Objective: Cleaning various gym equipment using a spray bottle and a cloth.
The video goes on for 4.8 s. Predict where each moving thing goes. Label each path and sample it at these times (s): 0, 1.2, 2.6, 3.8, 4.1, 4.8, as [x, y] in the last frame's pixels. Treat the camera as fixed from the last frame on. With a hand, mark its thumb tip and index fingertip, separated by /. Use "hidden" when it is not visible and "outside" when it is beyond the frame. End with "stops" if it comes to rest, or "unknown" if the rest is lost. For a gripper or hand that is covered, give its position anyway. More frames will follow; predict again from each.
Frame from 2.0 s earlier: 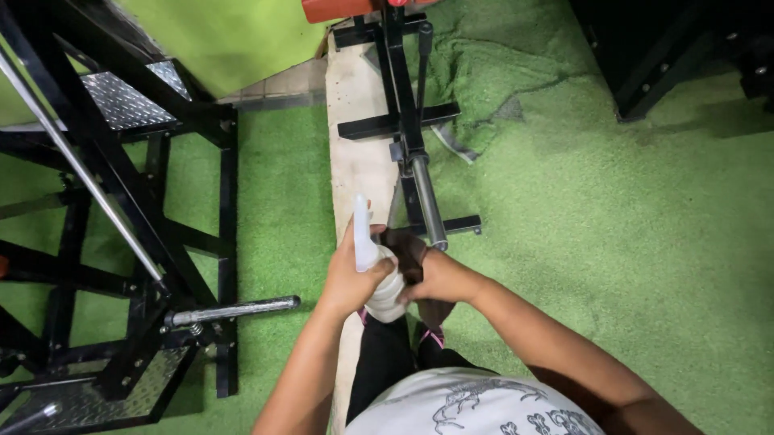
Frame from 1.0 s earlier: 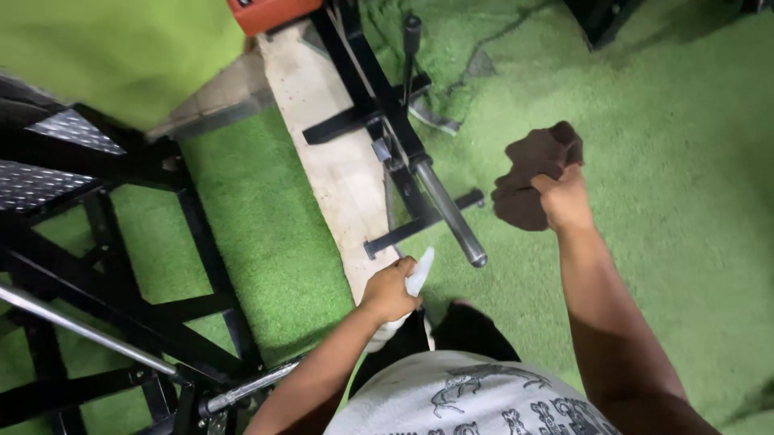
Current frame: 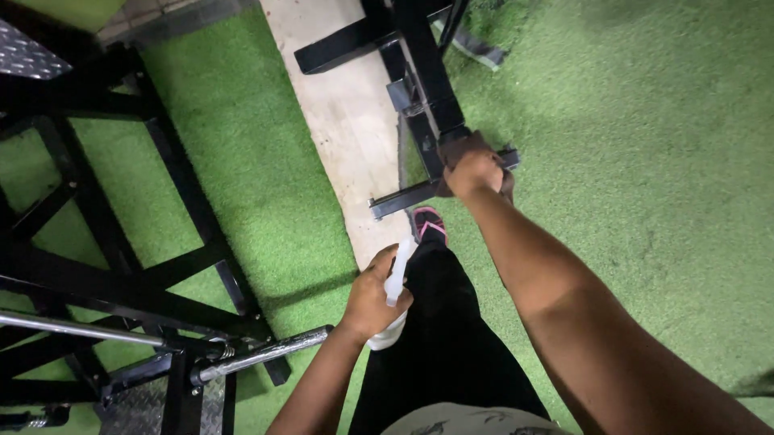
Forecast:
white spray bottle: [389, 302] [423, 298] [400, 250] outside outside outside
brown cleaning cloth: [469, 157] [506, 237] [491, 213] outside outside outside
left hand: [407, 292]/[400, 245] [440, 292]/[440, 245] [419, 238]/[409, 182] outside outside outside
right hand: [443, 169]/[478, 150] [484, 264]/[495, 254] [475, 202]/[495, 202] outside outside outside

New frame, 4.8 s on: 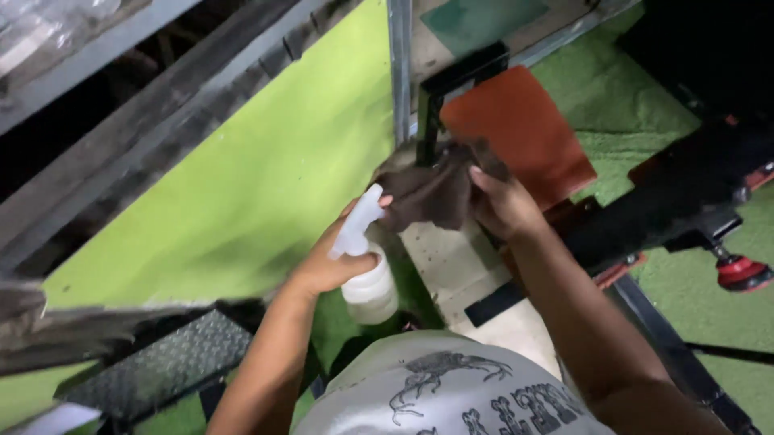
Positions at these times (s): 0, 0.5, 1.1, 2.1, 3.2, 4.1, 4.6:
white spray bottle: [365, 263] [395, 194] [401, 140] [389, 77] [422, 60] [501, 102] [549, 121]
brown cleaning cloth: [435, 191] [542, 152] [636, 147] [516, 100] [485, 104] [669, 133] [593, 251]
left hand: [375, 262]/[385, 200] [419, 186]/[432, 153] [426, 142]/[444, 122] [400, 81]/[422, 59] [432, 61]/[455, 32] [512, 108]/[555, 82] [554, 133]/[626, 103]
right hand: [475, 171]/[468, 160] [570, 147]/[594, 131] [647, 143]/[690, 145] [476, 93]/[498, 105] [441, 115]/[458, 108] [634, 152]/[714, 136] [591, 281]/[590, 275]

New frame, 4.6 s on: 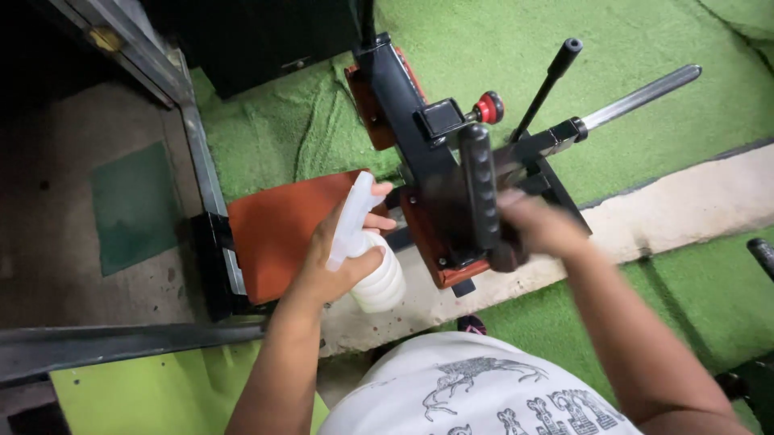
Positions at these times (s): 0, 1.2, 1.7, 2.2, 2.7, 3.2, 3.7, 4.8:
white spray bottle: [366, 254] [566, 238] [586, 143] [590, 134] [566, 141] [572, 139] [555, 146] [561, 118]
brown cleaning cloth: [474, 215] [477, 174] [513, 228] [495, 160] [504, 256] [516, 257] [520, 244] [532, 208]
left hand: [379, 250]/[372, 181] [585, 244]/[577, 170] [600, 149]/[546, 83] [595, 137]/[583, 73] [570, 146]/[553, 91] [575, 143]/[562, 78] [575, 150]/[546, 88] [566, 139]/[566, 86]
right hand: [507, 228]/[497, 224] [481, 205]/[476, 185] [507, 242]/[497, 208] [473, 182]/[459, 166] [486, 214]/[473, 201] [483, 209]/[475, 186] [509, 213]/[503, 196] [515, 203]/[496, 196]

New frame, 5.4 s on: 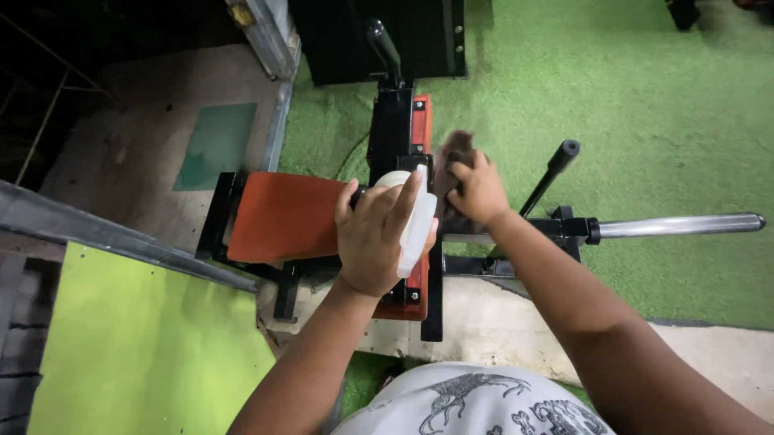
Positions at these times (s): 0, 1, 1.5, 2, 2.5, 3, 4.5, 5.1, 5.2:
white spray bottle: [410, 211] [418, 227] [420, 217] [413, 204] [416, 205] [422, 200] [525, 260] [476, 257] [462, 256]
brown cleaning cloth: [452, 179] [393, 146] [394, 107] [399, 96] [437, 138] [438, 133] [557, 292] [612, 246] [589, 227]
left hand: [434, 218]/[419, 172] [433, 232]/[418, 175] [437, 232]/[423, 174] [412, 212]/[424, 172] [416, 205]/[422, 167] [419, 202]/[422, 167] [531, 257]/[528, 203] [486, 262]/[483, 213] [474, 259]/[471, 212]
right hand: [453, 196]/[447, 166] [383, 184]/[388, 146] [375, 122]/[415, 84] [396, 93]/[422, 90] [444, 167]/[430, 147] [438, 139]/[429, 138] [558, 293]/[550, 275] [597, 253]/[610, 234] [573, 239]/[585, 223]

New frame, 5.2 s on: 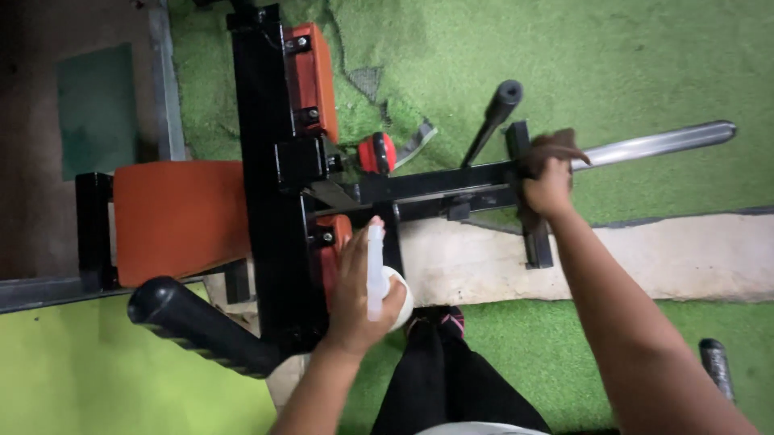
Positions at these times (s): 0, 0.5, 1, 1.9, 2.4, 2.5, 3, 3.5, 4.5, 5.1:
white spray bottle: [385, 285] [381, 275] [379, 276] [389, 279] [399, 280] [400, 279] [463, 263] [508, 258] [538, 278] [525, 280]
brown cleaning cloth: [544, 167] [417, 185] [433, 183] [358, 200] [553, 157] [599, 109] [467, 130] [595, 141] [719, 133] [549, 194]
left hand: [402, 281]/[387, 225] [392, 276]/[375, 226] [392, 275]/[376, 228] [398, 273]/[382, 227] [402, 274]/[388, 233] [402, 271]/[387, 229] [458, 254]/[447, 209] [504, 245]/[491, 203] [536, 263]/[525, 220] [522, 267]/[511, 227]
right hand: [527, 183]/[540, 161] [378, 213]/[375, 187] [407, 211]/[396, 196] [371, 209]/[348, 175] [559, 177]/[570, 133] [573, 137]/[611, 85] [466, 133]/[494, 107] [620, 147]/[636, 116] [758, 115]/outside [599, 177]/[574, 165]

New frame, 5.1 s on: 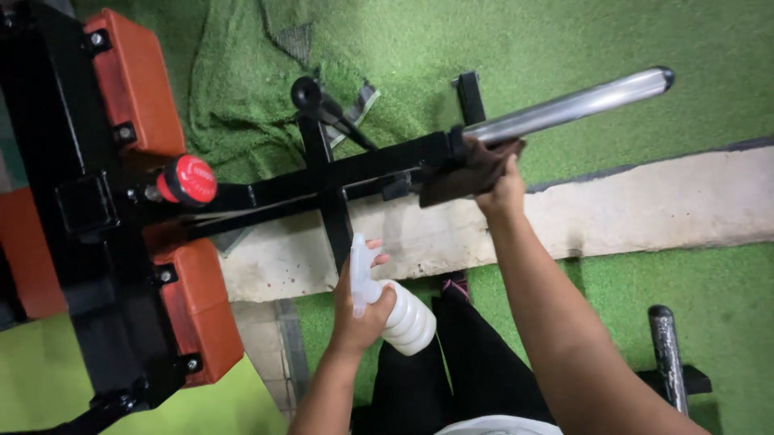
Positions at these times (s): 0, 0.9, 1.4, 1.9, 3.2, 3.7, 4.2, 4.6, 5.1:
white spray bottle: [389, 304] [341, 309] [321, 308] [319, 310] [420, 301] [352, 233] [283, 172] [297, 151] [306, 172]
brown cleaning cloth: [469, 173] [414, 197] [340, 228] [401, 201] [622, 88] [556, 119] [467, 121] [335, 148] [389, 181]
left hand: [389, 288]/[374, 243] [344, 296]/[333, 259] [325, 300]/[318, 263] [325, 302]/[316, 265] [422, 283]/[410, 235] [357, 217]/[332, 170] [289, 155]/[259, 112] [300, 143]/[270, 108] [303, 162]/[276, 135]
right hand: [521, 149]/[495, 136] [434, 179]/[442, 166] [362, 213]/[361, 208] [403, 188]/[400, 182] [629, 103]/[626, 83] [486, 119]/[503, 124] [456, 94]/[454, 100] [352, 147]/[344, 149] [383, 189]/[392, 189]

